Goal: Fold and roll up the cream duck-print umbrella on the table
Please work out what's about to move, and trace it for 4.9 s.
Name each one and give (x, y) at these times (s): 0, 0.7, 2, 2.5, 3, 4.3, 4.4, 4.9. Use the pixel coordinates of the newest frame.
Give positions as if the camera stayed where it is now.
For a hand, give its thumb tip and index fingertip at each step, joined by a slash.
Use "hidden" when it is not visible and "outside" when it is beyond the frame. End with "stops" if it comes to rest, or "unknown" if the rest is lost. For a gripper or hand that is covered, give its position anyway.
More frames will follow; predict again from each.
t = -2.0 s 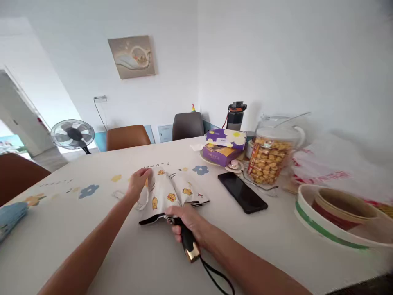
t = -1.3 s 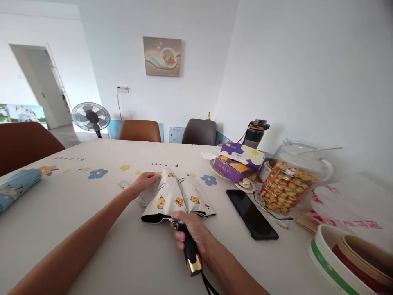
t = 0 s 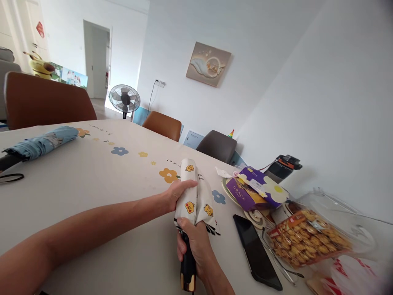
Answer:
cream duck-print umbrella: (192, 206) (193, 209) (191, 224) (194, 210) (191, 205) stops
left hand: (199, 183)/(198, 186) (201, 185)/(197, 187) (217, 223)/(223, 224) (212, 182)/(218, 184) (159, 183)/(163, 183) (167, 204)/(179, 201) (168, 200)/(175, 204) (160, 199)/(163, 201)
right hand: (180, 219)/(181, 227) (180, 214)/(182, 223) (181, 215)/(181, 220) (181, 212)/(180, 217) (193, 204)/(183, 212) (183, 210)/(183, 216) (183, 209)/(183, 217) (187, 207)/(189, 217)

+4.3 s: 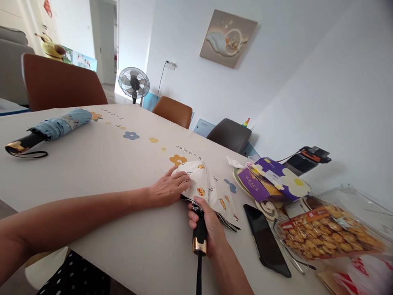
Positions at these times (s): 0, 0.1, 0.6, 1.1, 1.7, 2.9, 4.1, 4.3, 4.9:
cream duck-print umbrella: (201, 192) (202, 192) (203, 190) (209, 187) (208, 194) (201, 199) (203, 202) (202, 194) (194, 187)
left hand: (179, 189)/(190, 187) (180, 185)/(186, 189) (171, 183)/(174, 186) (178, 180)/(188, 178) (217, 174)/(208, 165) (212, 182)/(217, 181) (227, 174)/(233, 172) (206, 167)/(213, 167) (164, 174)/(168, 171)
right hand: (195, 195)/(195, 201) (195, 195)/(194, 201) (199, 193)/(201, 202) (204, 196)/(205, 202) (196, 202)/(198, 213) (188, 199)/(185, 206) (185, 200)/(183, 211) (187, 199)/(186, 205) (196, 193)/(191, 200)

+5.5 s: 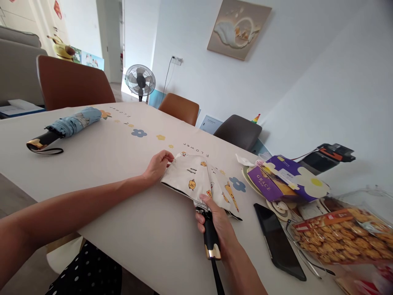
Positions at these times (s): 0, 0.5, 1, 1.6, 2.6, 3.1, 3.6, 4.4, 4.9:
cream duck-print umbrella: (203, 187) (204, 188) (203, 186) (203, 186) (206, 188) (198, 192) (216, 189) (210, 192) (205, 201)
left hand: (167, 162)/(172, 160) (189, 159)/(186, 162) (191, 161)/(189, 162) (187, 159)/(180, 161) (210, 160)/(212, 165) (194, 148)/(192, 153) (215, 173)/(208, 175) (207, 176)/(201, 168) (230, 202)/(239, 209)
right hand: (201, 192)/(201, 204) (202, 192)/(201, 202) (205, 189)/(201, 203) (203, 194)/(204, 198) (196, 201)/(195, 208) (190, 205)/(190, 215) (197, 198)/(201, 206) (199, 193)/(197, 197) (201, 193)/(198, 202)

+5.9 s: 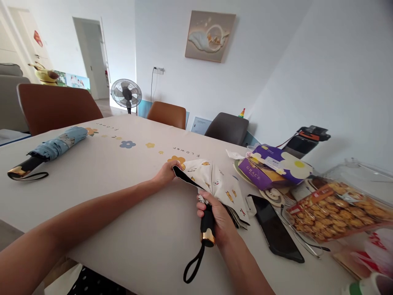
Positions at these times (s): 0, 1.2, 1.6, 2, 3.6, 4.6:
cream duck-print umbrella: (209, 185) (212, 187) (212, 187) (204, 187) (198, 187) (193, 198)
left hand: (178, 174)/(179, 173) (217, 172)/(217, 177) (211, 171)/(211, 171) (210, 169)/(208, 172) (194, 155)/(191, 159) (225, 213)/(226, 201)
right hand: (200, 190)/(203, 193) (203, 189)/(203, 194) (202, 189)/(201, 197) (192, 195)/(193, 202) (190, 192)/(191, 200) (190, 193)/(186, 202)

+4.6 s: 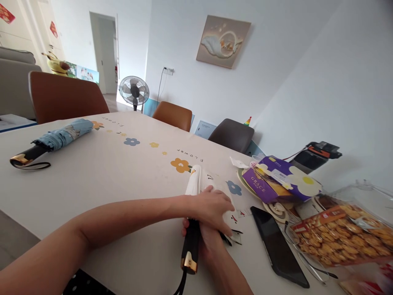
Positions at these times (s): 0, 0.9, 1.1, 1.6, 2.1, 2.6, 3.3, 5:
cream duck-print umbrella: (196, 205) (200, 209) (201, 209) (205, 197) (205, 194) (205, 201) (208, 199) (201, 191)
left hand: (229, 225)/(231, 211) (222, 182)/(229, 180) (221, 178)/(228, 176) (196, 171)/(196, 173) (176, 162)/(178, 165) (213, 187)/(208, 178) (214, 179)/(208, 176) (205, 167)/(201, 167)
right hand: (193, 199)/(189, 208) (190, 204)/(189, 210) (190, 202)/(188, 211) (201, 197)/(196, 203) (199, 197)/(197, 208) (196, 202)/(196, 208) (200, 201)/(199, 209) (194, 198)/(192, 207)

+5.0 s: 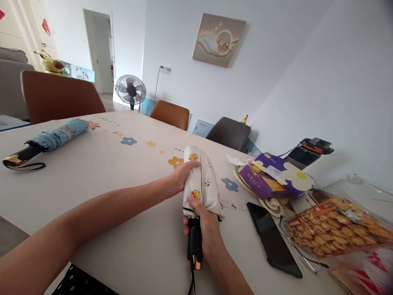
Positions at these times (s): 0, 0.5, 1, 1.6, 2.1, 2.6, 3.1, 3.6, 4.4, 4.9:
cream duck-print umbrella: (198, 188) (201, 195) (195, 197) (195, 198) (195, 199) (195, 199) (195, 199) (195, 202) (201, 199) (199, 193)
left hand: (202, 164)/(198, 165) (198, 171)/(194, 160) (215, 213)/(219, 203) (218, 197)/(212, 204) (205, 201)/(205, 205) (209, 195)/(212, 195) (205, 193)/(208, 192) (209, 193)/(215, 192) (203, 171)/(210, 165) (200, 164)/(199, 167)
right hand: (191, 194)/(189, 204) (193, 194)/(190, 205) (192, 200)/(188, 206) (190, 200)/(188, 211) (190, 204)/(188, 212) (189, 206)/(188, 212) (189, 209)/(188, 215) (186, 202)/(187, 213) (193, 194)/(190, 204) (192, 195)/(189, 206)

